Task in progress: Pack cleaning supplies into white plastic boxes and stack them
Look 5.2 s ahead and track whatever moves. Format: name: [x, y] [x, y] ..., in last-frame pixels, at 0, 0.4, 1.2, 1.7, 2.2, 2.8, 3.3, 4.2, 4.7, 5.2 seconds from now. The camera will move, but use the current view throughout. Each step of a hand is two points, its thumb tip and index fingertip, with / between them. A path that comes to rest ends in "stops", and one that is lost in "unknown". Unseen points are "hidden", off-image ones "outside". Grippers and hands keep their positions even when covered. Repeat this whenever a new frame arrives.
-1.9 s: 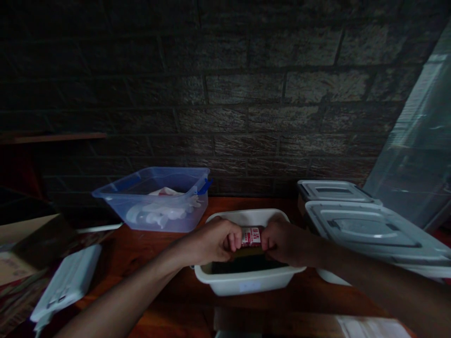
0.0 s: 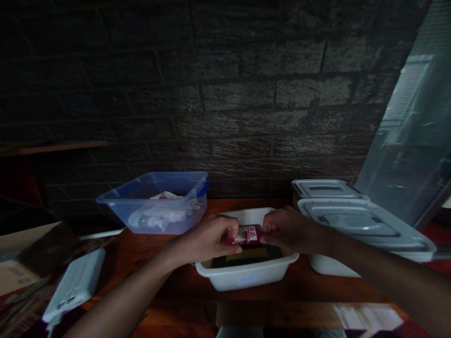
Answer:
white lid with grey handle: [358, 223] [358, 223] [358, 223] [358, 223] [354, 226] [267, 182] [241, 208] [249, 242] [249, 243] [246, 245]
left hand: [241, 250]/[233, 243] [232, 216]/[233, 213] [225, 203]/[229, 202] [244, 200]/[247, 201] [254, 207]/[259, 204] [231, 184]/[231, 175] [206, 202]/[204, 193] [211, 236]/[211, 235] [212, 239]/[211, 236] [204, 251]/[207, 236]
right hand: [264, 241]/[269, 240] [280, 225]/[277, 227] [288, 212]/[287, 220] [351, 261]/[331, 228] [383, 249]/[359, 237] [336, 148]/[319, 120] [290, 205]/[282, 197] [290, 241]/[293, 249] [308, 260]/[286, 240] [292, 253]/[299, 233]

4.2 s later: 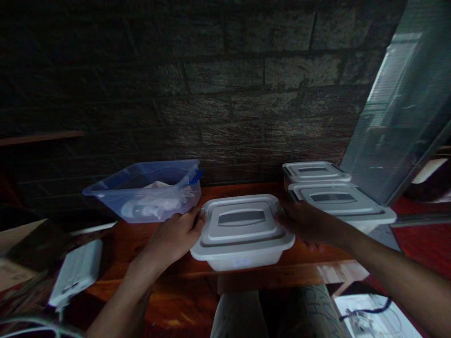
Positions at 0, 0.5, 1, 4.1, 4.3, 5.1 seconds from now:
white plastic box with grey latches: [242, 252] [242, 252] [242, 252] [238, 258] [238, 259] [232, 246]
white lid with grey handle: [242, 221] [242, 222] [240, 224] [237, 226] [237, 225] [231, 210]
left hand: [206, 218]/[206, 218] [207, 220]/[206, 219] [200, 231]/[202, 219] [197, 234]/[201, 219] [195, 233]/[199, 218] [186, 219]/[190, 203]
right hand: [279, 216]/[282, 223] [294, 231]/[276, 216] [280, 226]/[288, 210] [279, 228]/[277, 203] [278, 226]/[276, 205] [278, 213]/[272, 194]

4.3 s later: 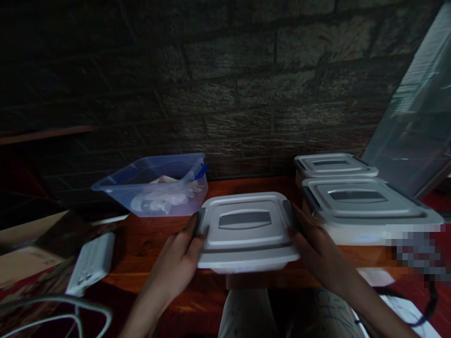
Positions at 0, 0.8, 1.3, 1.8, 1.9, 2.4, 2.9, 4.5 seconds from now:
white plastic box with grey latches: [247, 262] [239, 247] [315, 160] [407, 146] [392, 163] [381, 184] [379, 188] [380, 191]
white lid with grey handle: [245, 224] [238, 209] [318, 99] [419, 91] [397, 119] [388, 147] [390, 152] [389, 156]
left hand: [200, 232]/[204, 215] [189, 219]/[194, 200] [238, 109]/[241, 139] [350, 93]/[327, 133] [348, 118]/[327, 148] [349, 147]/[329, 167] [361, 156]/[337, 173] [291, 155]/[289, 167]
right hand: [292, 228]/[289, 202] [292, 214]/[285, 192] [399, 100]/[393, 102] outside outside outside outside outside

